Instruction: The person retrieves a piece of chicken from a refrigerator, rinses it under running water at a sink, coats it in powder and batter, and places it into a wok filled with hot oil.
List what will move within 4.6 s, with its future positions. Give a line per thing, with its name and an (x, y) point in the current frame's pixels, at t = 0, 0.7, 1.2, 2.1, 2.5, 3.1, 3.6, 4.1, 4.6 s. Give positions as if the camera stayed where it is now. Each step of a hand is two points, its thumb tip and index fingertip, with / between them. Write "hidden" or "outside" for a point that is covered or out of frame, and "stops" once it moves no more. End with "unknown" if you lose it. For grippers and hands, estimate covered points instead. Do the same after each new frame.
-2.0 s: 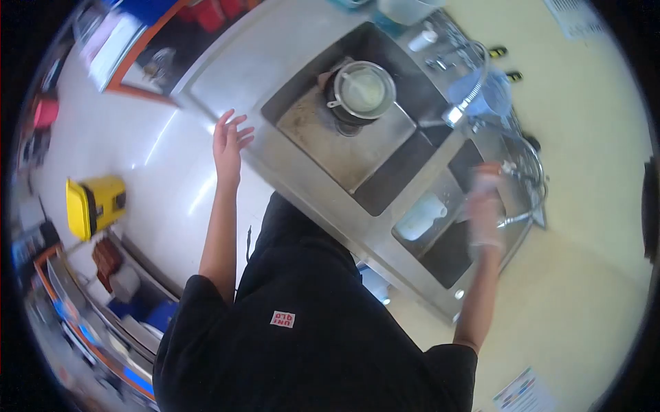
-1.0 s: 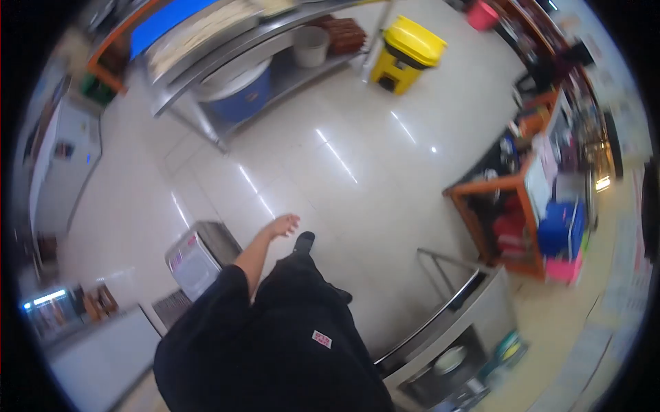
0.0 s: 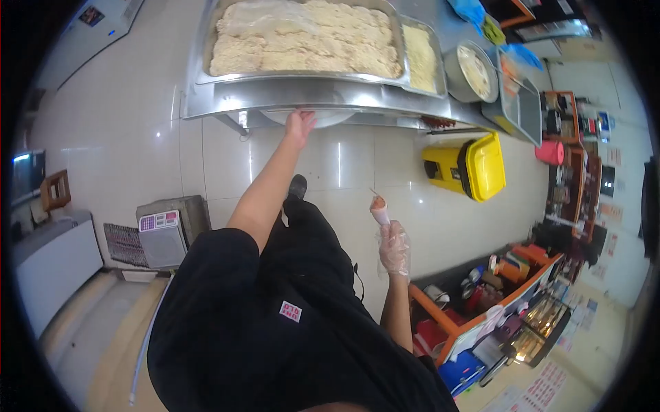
chicken piece: (379, 210) (309, 143) (326, 200) (274, 142) (275, 142) (277, 135) (280, 129) (277, 132) (275, 133)
steel tray of orange powder: (309, 108) (315, 128) (313, 130) (306, 134) (304, 133) stops
left hand: (301, 108)/(303, 107) (281, 164)/(285, 161) (282, 168)/(285, 164) (276, 168)/(283, 164) (276, 168)/(284, 165) (271, 166)/(278, 162) (275, 165)/(282, 162) stops
right hand: (385, 224)/(387, 227) (328, 152)/(331, 149) (311, 159)/(312, 143) (284, 126)/(287, 122) (267, 150)/(268, 140) (277, 129)/(280, 130) (275, 140)/(272, 124) (270, 145)/(268, 126) (271, 148)/(271, 128)

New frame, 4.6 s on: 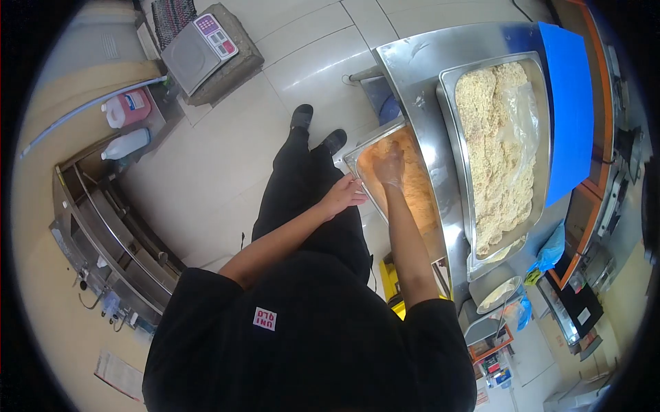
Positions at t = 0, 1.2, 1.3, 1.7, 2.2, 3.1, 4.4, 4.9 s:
chicken piece: (385, 149) (387, 146) hidden hidden hidden hidden (396, 164) (406, 174)
steel tray of orange powder: (405, 190) (406, 190) (407, 189) (405, 188) (408, 187) (409, 186) (414, 200) (419, 203)
left hand: (359, 181)/(364, 183) (363, 180)/(368, 182) (364, 180)/(368, 182) (364, 180)/(368, 182) (366, 179)/(369, 181) (377, 178)/(380, 179) (378, 177)/(382, 180) (376, 184)/(379, 181)
right hand: (369, 156)/(388, 143) (378, 149)/(392, 137) (375, 154)/(387, 142) (387, 160)/(397, 150) (370, 154)/(381, 142) (379, 151)/(391, 141) (394, 165)/(403, 157) (407, 173)/(416, 170)

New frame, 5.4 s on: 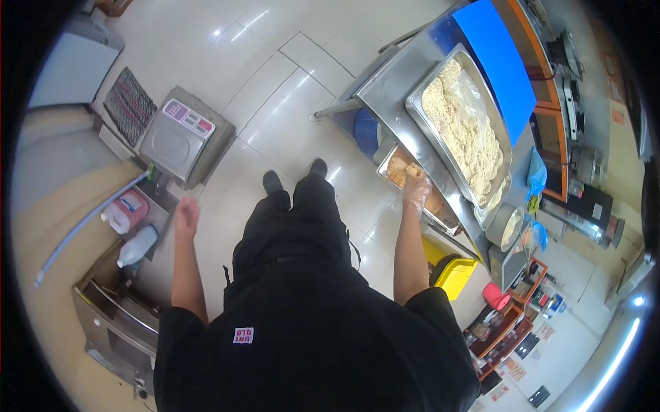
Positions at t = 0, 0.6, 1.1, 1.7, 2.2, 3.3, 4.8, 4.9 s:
chicken piece: (405, 170) (417, 197) (477, 205) (500, 45) (493, 35) hidden (493, 37) (492, 38)
blue plastic sheet: (498, 68) (498, 68) (498, 68) (521, 57) (526, 48) (524, 33) (524, 40) (524, 40)
left hand: (185, 199)/(188, 194) (266, 64)/(269, 65) outside (530, 15)/(526, 18) (542, 13)/(538, 17) (541, 4)/(535, 8) stops
right hand: (411, 170)/(416, 172) (419, 212)/(419, 204) (476, 218)/(482, 207) (509, 53)/(509, 57) (501, 38)/(504, 42) (488, 28)/(494, 32) (507, 48)/(501, 41) (505, 49)/(500, 42)

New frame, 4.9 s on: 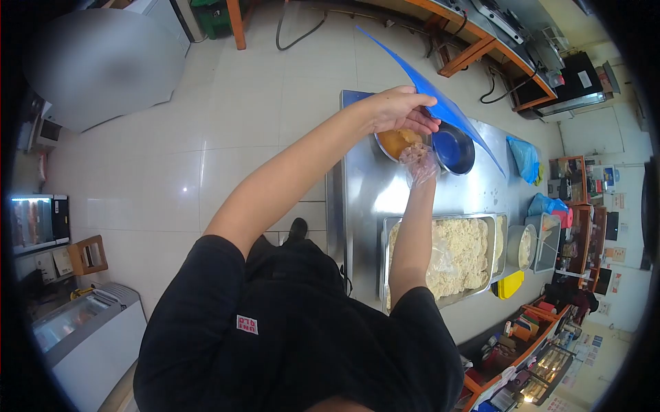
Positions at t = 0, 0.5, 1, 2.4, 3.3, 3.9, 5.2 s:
chicken piece: (405, 140) (413, 140) hidden (414, 151) (427, 136) (416, 171) (414, 321)
blue plastic sheet: (437, 100) (436, 100) (431, 98) (433, 102) (433, 101) (432, 113) (445, 205)
left hand: (438, 100)/(437, 108) (433, 101)/(432, 109) (433, 103)/(431, 111) (432, 111)/(432, 120) (421, 107)/(421, 114) (388, 123)/(386, 129) (282, 256)/(288, 253)
right hand: (426, 141)/(417, 138) (420, 134)/(418, 129) (409, 133)/(415, 126) (414, 138)/(411, 136) (413, 132)/(426, 122) (408, 167)/(415, 158) (414, 314)/(414, 311)

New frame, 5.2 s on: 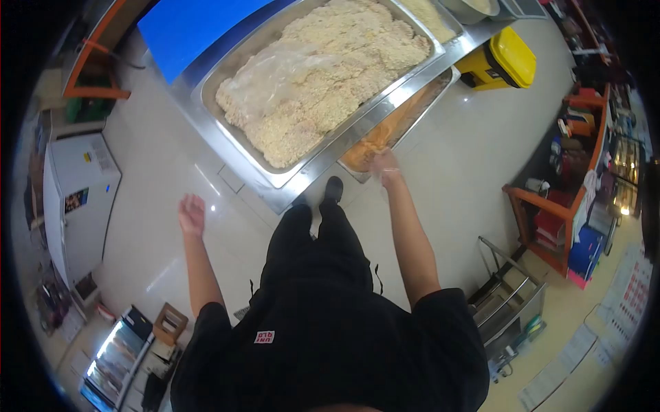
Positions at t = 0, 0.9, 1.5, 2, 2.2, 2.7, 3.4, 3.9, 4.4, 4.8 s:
steel tray of orange powder: (400, 123) (389, 127) (383, 131) (380, 136) (379, 138) (375, 141) (375, 143) (374, 143) (376, 146) (372, 151)
left hand: (181, 198)/(189, 191) (357, 176)/(358, 173) (357, 178)/(358, 174) (356, 180)/(356, 176) (356, 180)/(357, 176) (356, 180)/(357, 176) (354, 182)/(349, 174) (353, 181)/(346, 174) (385, 160)/(385, 162) (350, 183)/(349, 184)
right hand: (370, 152)/(368, 148) (363, 125)/(360, 115) (350, 153)/(345, 143) (345, 133)/(339, 136) (346, 152)/(340, 142) (356, 157)/(352, 148) (348, 137)/(338, 127) (353, 159)/(346, 147) (366, 125)/(366, 111) (355, 137)/(342, 132)

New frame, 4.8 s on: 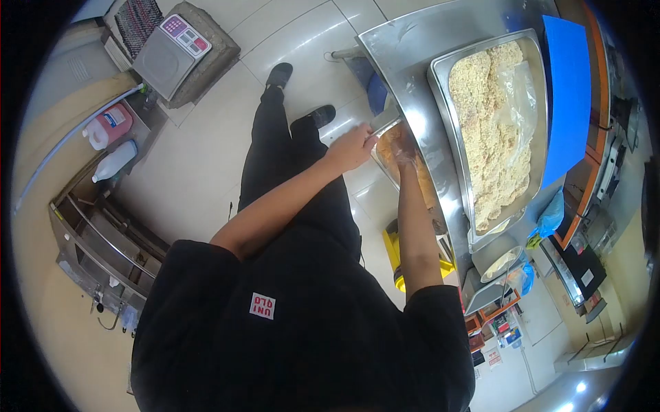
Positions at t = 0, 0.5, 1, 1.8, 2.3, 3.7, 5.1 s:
left hand: (376, 138)/(370, 134) (377, 141)/(371, 147) stops
right hand: (394, 134)/(400, 121) (384, 134)/(392, 124) (376, 143)/(381, 130) (399, 133)/(414, 127) (380, 132)/(394, 123) (391, 128)/(407, 124) (377, 135)/(382, 125)

